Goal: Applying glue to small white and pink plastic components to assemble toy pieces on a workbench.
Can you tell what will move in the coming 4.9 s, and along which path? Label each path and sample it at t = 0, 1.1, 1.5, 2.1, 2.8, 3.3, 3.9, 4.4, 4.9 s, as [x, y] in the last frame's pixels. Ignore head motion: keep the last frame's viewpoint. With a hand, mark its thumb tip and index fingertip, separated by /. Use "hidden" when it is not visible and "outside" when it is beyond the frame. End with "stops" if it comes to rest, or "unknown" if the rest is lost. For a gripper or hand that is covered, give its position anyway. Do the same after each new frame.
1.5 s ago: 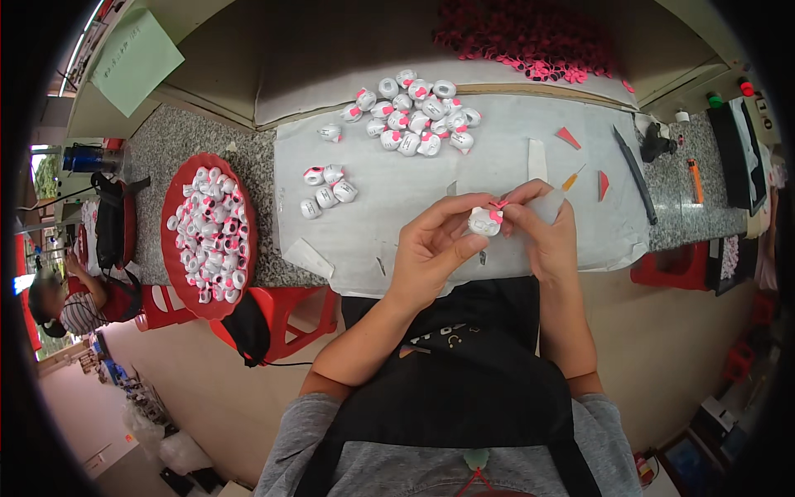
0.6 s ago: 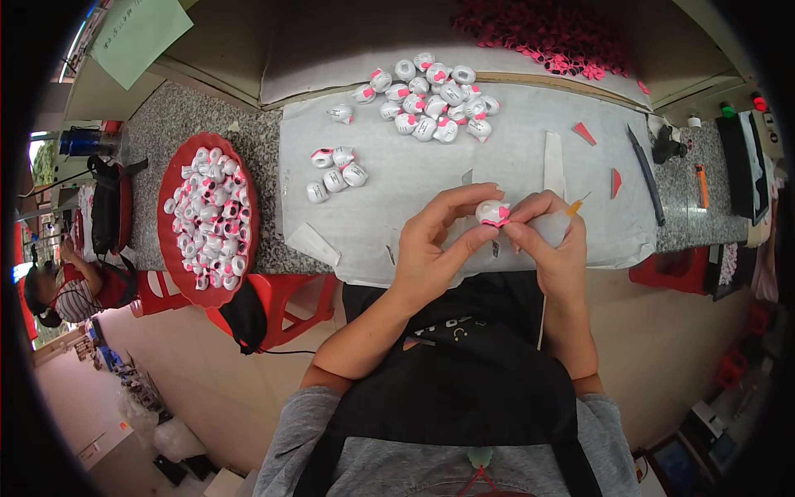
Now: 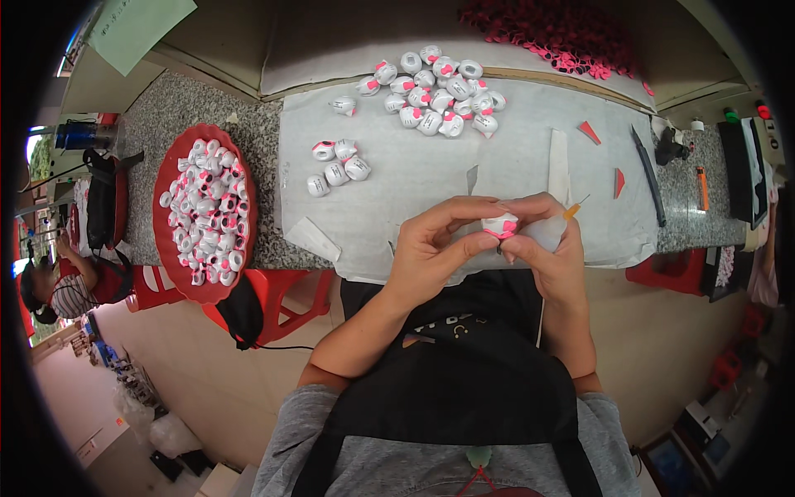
white toy cat head with pink bow: [501, 226] [502, 237] [502, 239] [502, 236] [489, 229] [483, 230] [483, 223] [487, 232] [484, 222]
left hand: [489, 243]/[499, 210] [492, 249]/[503, 221] [491, 251]/[503, 226] [491, 249]/[501, 216] [485, 247]/[494, 219] [482, 244]/[490, 222] [481, 235]/[489, 211] [494, 241]/[504, 214] [484, 223]/[497, 205]

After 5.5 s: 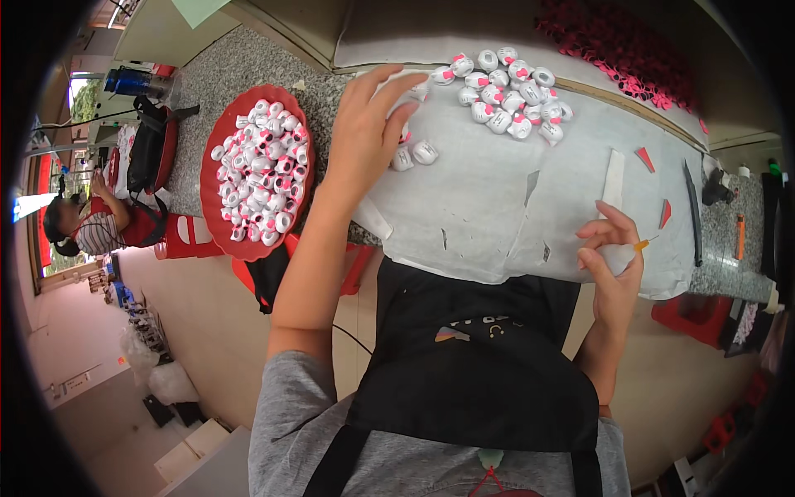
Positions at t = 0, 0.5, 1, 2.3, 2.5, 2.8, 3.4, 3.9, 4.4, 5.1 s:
translucent glue bottle with orange nozzle: [615, 258] [626, 250] [644, 256] [602, 315] [601, 316] [607, 317] [605, 314] [604, 312] [632, 161] [639, 138]
white toy cat head with pink bow: [416, 92] [455, 110] [541, 207] [545, 227] [544, 226] [544, 226] [545, 230] [543, 228] [479, 172] [502, 185]
left hand: [421, 119]/[426, 90] [445, 112]/[458, 83] [527, 209]/[545, 185] [538, 247]/[543, 202] [538, 245]/[542, 201] [536, 244]/[542, 201] [540, 251]/[548, 211] [538, 250]/[548, 214] [481, 194]/[475, 150] [494, 206]/[494, 163]
right hand: [583, 252]/[599, 207] [619, 261]/[629, 216] [632, 272]/[650, 241] [575, 342]/[624, 313] [576, 335]/[624, 315] [583, 331]/[626, 313] unknown

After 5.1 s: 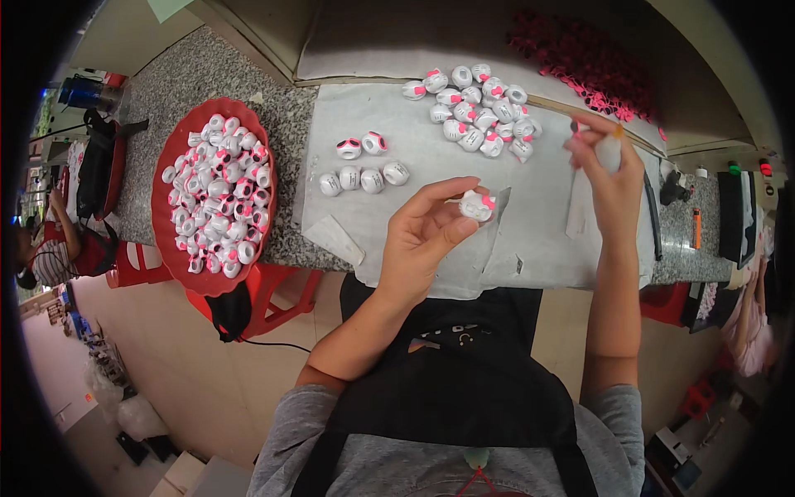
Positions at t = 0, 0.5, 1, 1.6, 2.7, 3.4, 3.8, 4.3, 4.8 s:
translucent glue bottle with orange nozzle: [607, 153] [595, 267] [578, 257] [565, 260] [563, 262] [561, 261] [579, 257] [596, 251] [617, 310]
white toy cat head with pink bow: [477, 205] [518, 230] [525, 244] [527, 254] [527, 251] [511, 238] [464, 192] [407, 143] [361, 108]
white toy cat head with pink bow: [414, 89] [414, 89] [414, 89] [414, 89] [414, 89] [414, 89] [414, 89] [429, 120] [519, 234]
tiny pink toy sunglasses: [575, 130] [547, 255] [524, 251] [526, 262] [529, 258] hidden hidden hidden [367, 108]
left hand: [470, 226]/[467, 182] [510, 248]/[516, 210] [512, 254]/[527, 229] [514, 265]/[528, 238] [514, 260]/[524, 231] [494, 241]/[497, 210] [384, 120]/[381, 100] [430, 136]/[432, 112] [518, 254]/[519, 209]
right hand: [571, 141]/[571, 124] [553, 259]/[561, 253] [541, 257]/[547, 251] [522, 271]/[530, 236] [527, 264]/[530, 237] [532, 263]/[532, 226] [555, 256]/[561, 216] [598, 262]/[600, 229] [605, 328]/[632, 295]

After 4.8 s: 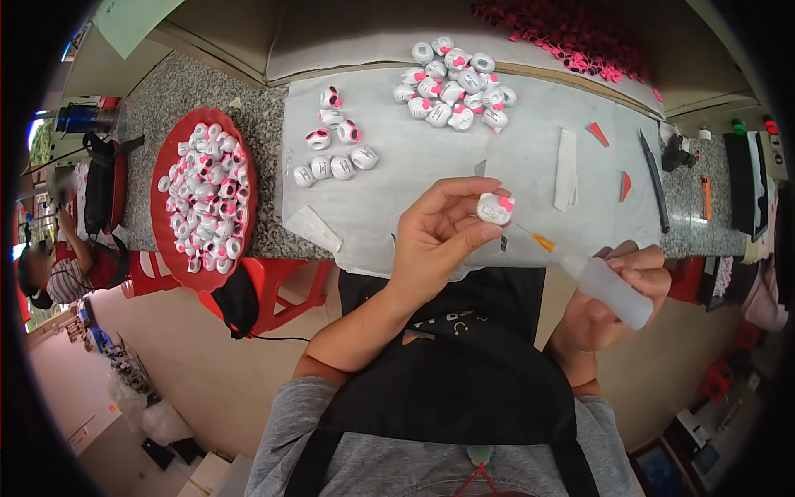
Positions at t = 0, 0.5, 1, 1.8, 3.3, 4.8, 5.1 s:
translucent glue bottle with orange nozzle: [609, 288] [572, 300] [573, 301] [569, 298] outside [567, 240] [562, 242]
white toy cat head with pink bow: [496, 207] [498, 215] [495, 213] [502, 222] [399, 192] [500, 220] [502, 228]
left hand: [495, 230]/[493, 182] [498, 238]/[494, 190] [494, 238]/[491, 191] [502, 244]/[506, 202] [406, 216]/[390, 173] [496, 240]/[497, 204] [496, 244]/[503, 213]
right hand: [594, 310]/[627, 271] [544, 318]/[600, 295] [544, 316]/[599, 296] [539, 312]/[596, 291] [495, 5]/outside [524, 247]/[534, 237] [518, 239]/[528, 231]

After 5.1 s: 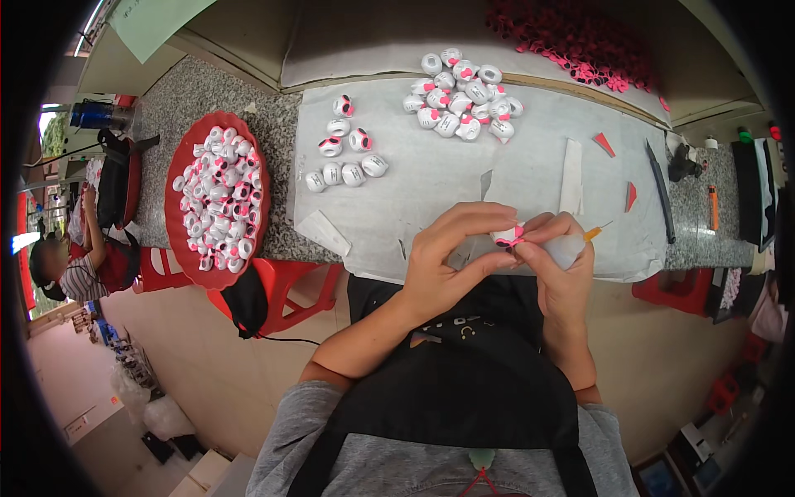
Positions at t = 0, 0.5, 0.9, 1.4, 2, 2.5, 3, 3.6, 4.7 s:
translucent glue bottle with orange nozzle: [565, 250] [549, 247] [549, 252] [545, 248] [549, 241] [586, 192] [517, 262] [538, 248] [593, 247]
white toy cat head with pink bow: [507, 235] [504, 243] [504, 246] [499, 235] [497, 237] [467, 213] [466, 222] [480, 235] [354, 197]
white toy cat head with pink bow: [338, 127] [338, 127] [338, 127] [338, 127] [338, 127] [338, 127] [338, 127] [338, 127] [322, 116]
folded white paper strip: [571, 175] [571, 175] [571, 175] [571, 175] [571, 175] [572, 162] [475, 210] [571, 192] [571, 192]
tiny pink toy sunglasses: [511, 242] [508, 252] [506, 255] [502, 243] [503, 245] [473, 219] hidden hidden [348, 200]
right hand: [522, 246]/[531, 238] [507, 257]/[510, 217] [506, 258]/[511, 231] [503, 248]/[506, 219] [510, 247]/[509, 219] [579, 188]/[582, 165] [500, 238]/[499, 225] [499, 243]/[503, 219] [568, 248]/[585, 210]

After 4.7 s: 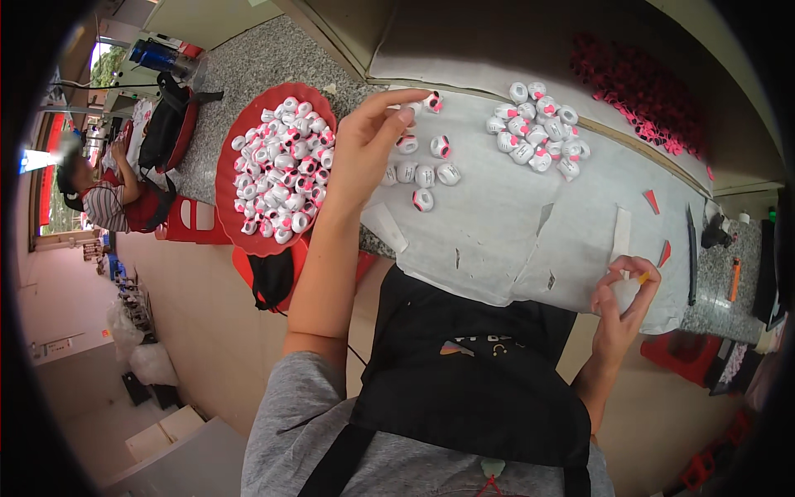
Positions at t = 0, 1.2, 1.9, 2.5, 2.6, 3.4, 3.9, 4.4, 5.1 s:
translucent glue bottle with orange nozzle: [625, 292] [613, 340] [604, 335] [602, 337] [601, 337] [595, 335] [641, 287] [582, 54] [625, 282]
white toy cat head with pink bow: [407, 114] [559, 247] [554, 247] [555, 252] [556, 252] [555, 255] [517, 210] [497, 208] [549, 237]
left hand: [416, 122]/[424, 104] [549, 265]/[558, 225] [547, 265]/[555, 227] [545, 269]/[556, 230] [546, 270]/[556, 230] [546, 275]/[559, 241] [515, 237]/[516, 190] [494, 227]/[495, 185] [542, 258]/[550, 217]
right hand: [603, 288]/[625, 256] [592, 346]/[631, 334] [583, 341]/[626, 335] [586, 337]/[625, 338] [588, 337]/[625, 340] [567, 342]/[620, 336] [614, 286]/[655, 267] [572, 61]/[581, 44] [587, 275]/[599, 268]

